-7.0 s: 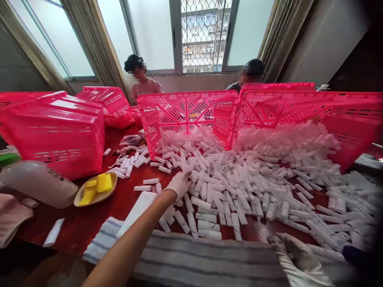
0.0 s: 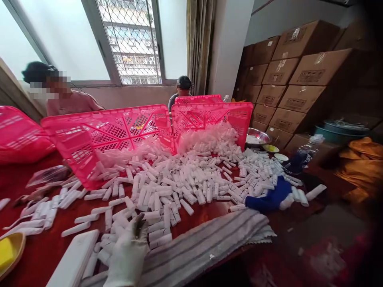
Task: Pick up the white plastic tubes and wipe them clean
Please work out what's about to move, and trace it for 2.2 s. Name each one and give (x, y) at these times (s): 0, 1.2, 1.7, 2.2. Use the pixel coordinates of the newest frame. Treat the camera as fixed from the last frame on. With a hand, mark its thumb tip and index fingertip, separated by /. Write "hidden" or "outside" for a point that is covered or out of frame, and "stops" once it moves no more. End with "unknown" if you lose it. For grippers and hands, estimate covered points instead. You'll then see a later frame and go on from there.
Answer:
white plastic tube: hidden (200, 216) (202, 216) (209, 223)
left hand: (145, 224)/(145, 216) (199, 224)/(201, 217) (203, 222)/(201, 217) (209, 224)/(208, 239)
right hand: (238, 208)/(236, 203) (203, 203)/(206, 211) (208, 206)/(210, 208) (213, 214)/(212, 219)

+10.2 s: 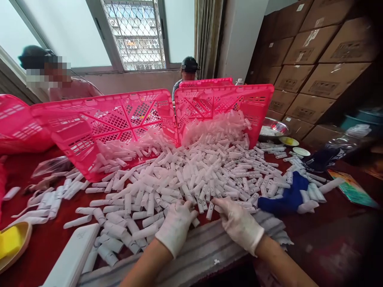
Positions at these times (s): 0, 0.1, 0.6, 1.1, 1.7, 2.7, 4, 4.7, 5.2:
white plastic tube: (194, 218) (199, 211) (205, 218) (214, 224) (223, 229) (228, 239) hidden hidden hidden
white plastic tube: hidden hidden hidden hidden hidden hidden (162, 214) (209, 227) (208, 225)
left hand: (190, 220)/(199, 218) (195, 212)/(199, 213) (200, 210)/(201, 210) unknown
right hand: (222, 212)/(212, 202) (226, 207)/(225, 200) (218, 213)/(219, 213) (233, 210)/(230, 210) (227, 215)/(227, 225) (235, 240)/(237, 230) (207, 209)/(200, 207) (219, 202)/(226, 208) (218, 211)/(219, 216)

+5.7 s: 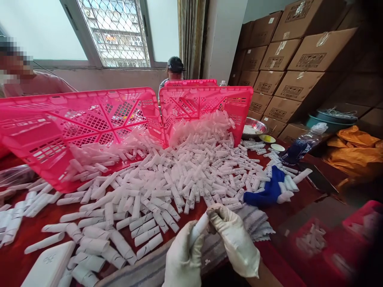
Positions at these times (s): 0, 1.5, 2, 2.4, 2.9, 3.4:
white plastic tube: hidden hidden hidden hidden (163, 227) (194, 229)
left hand: (196, 237)/(193, 224) (251, 275)/(236, 263) unknown
right hand: (205, 211)/(206, 219) (224, 220)/(213, 209) (238, 226)/(229, 210) (236, 204)/(230, 206) (217, 206)/(209, 200) unknown

